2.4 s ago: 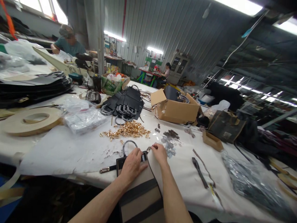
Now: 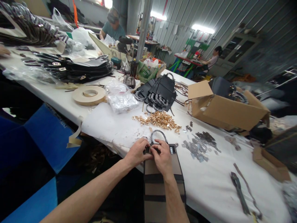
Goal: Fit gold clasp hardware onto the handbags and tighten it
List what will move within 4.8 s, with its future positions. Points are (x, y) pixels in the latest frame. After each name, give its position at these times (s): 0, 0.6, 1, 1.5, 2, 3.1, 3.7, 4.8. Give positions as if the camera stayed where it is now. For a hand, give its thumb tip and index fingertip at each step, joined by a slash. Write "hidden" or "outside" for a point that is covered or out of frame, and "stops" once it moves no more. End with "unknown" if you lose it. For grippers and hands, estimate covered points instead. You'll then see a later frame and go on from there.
tan and black handbag panel: (161, 183) (163, 181) (166, 181) (167, 184) (166, 180) (161, 177) (164, 177) (162, 179)
black-handled flat metal tool: (239, 193) (239, 193) (239, 193) (237, 186) (211, 155) (184, 145) (199, 149) hidden
left hand: (152, 155)/(151, 148) (150, 154)/(151, 147) (153, 154)/(152, 146) (166, 158)/(174, 152) (171, 159)/(173, 152) (172, 160)/(172, 154) (173, 161)/(177, 154) (171, 163)/(172, 157)
right hand: (153, 147)/(151, 148) (155, 149)/(154, 146) (220, 166)/(221, 163) (231, 182)/(230, 183) (211, 147)/(205, 154) (182, 135)/(180, 146) (206, 138)/(200, 147) unknown

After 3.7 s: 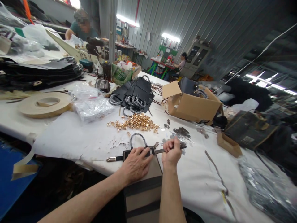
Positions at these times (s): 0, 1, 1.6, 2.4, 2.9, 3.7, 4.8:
tan and black handbag panel: (143, 186) (141, 188) (140, 190) (141, 189) (142, 193) (140, 188) (141, 187)
black-handled flat metal tool: (171, 148) hidden (160, 150) (159, 149) (169, 157) (156, 163) (153, 156)
left hand: (151, 165)/(155, 156) (150, 167)/(151, 160) (150, 168)/(151, 160) (151, 168)/(151, 161) (142, 165)/(142, 152) (140, 157)/(142, 153) (140, 156)/(142, 152)

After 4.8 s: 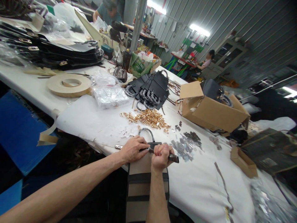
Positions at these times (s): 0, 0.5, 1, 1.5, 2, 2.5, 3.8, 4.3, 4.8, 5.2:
tan and black handbag panel: (146, 181) (145, 182) (144, 185) (143, 184) (143, 186) (147, 183) (147, 180) (147, 181) (146, 182) (146, 184)
black-handled flat metal tool: (164, 155) (164, 157) (168, 163) (165, 161) (162, 163) hidden (163, 148) (157, 148) stops
left hand: (148, 151)/(151, 149) (148, 152)/(149, 150) (147, 154)/(147, 151) (148, 154)/(147, 152) (148, 158)/(148, 155) (147, 152)/(150, 149) (146, 150)/(148, 147) (144, 151)/(147, 149) (144, 152)/(146, 150) (145, 153)/(146, 153)
right hand: (166, 145)/(162, 156) (165, 147)/(162, 158) (173, 152)/(167, 162) (170, 152)/(165, 162) (165, 153)/(162, 163) unknown

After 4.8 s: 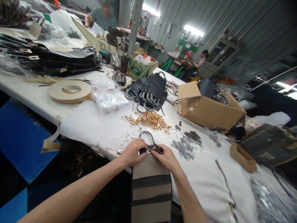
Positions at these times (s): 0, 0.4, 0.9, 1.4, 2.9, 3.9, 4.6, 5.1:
black-handled flat metal tool: (159, 149) (159, 150) (159, 152) (170, 152) (163, 149) (162, 150) (161, 152) (163, 154)
left hand: (147, 153)/(149, 151) (148, 155)/(149, 155) (150, 155)/(150, 152) (151, 155)/(152, 153) (150, 157)/(150, 154) (150, 156)/(149, 155) (150, 158)/(149, 155) (150, 159)/(149, 155)
right hand: (153, 151)/(152, 151) (153, 152)/(153, 152) (154, 153)/(153, 152) (161, 149)/(163, 154) (162, 138)/(164, 150) (160, 138)/(162, 149) (165, 141)/(165, 153) (164, 143)/(165, 155)

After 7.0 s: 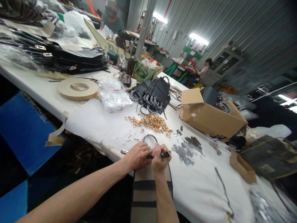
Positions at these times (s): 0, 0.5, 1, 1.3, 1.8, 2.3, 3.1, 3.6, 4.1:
black-handled flat metal tool: (160, 155) (161, 156) (166, 158) (176, 166) (161, 163) (159, 161) (163, 162) (155, 167) (150, 154)
left hand: (153, 161)/(154, 155) (153, 161)/(153, 155) (152, 163)/(154, 154) (142, 163)/(144, 147) (140, 160)/(141, 154) (141, 160)/(143, 154) stops
right hand: (157, 144)/(157, 154) (163, 146)/(163, 157) (166, 148)/(165, 159) (177, 154)/(176, 167) (160, 151)/(160, 162) (155, 151)/(155, 161) (164, 152)/(164, 162) (158, 156)/(155, 168) (150, 143)/(149, 154)

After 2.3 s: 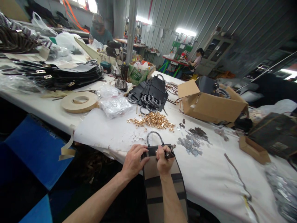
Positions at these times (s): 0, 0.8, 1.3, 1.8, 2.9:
black-handled flat metal tool: (165, 155) (169, 155) (161, 161) (155, 150) hidden
right hand: (160, 147)/(162, 157) (168, 146)/(169, 156) (162, 151)/(162, 162) (153, 140)/(154, 150) unknown

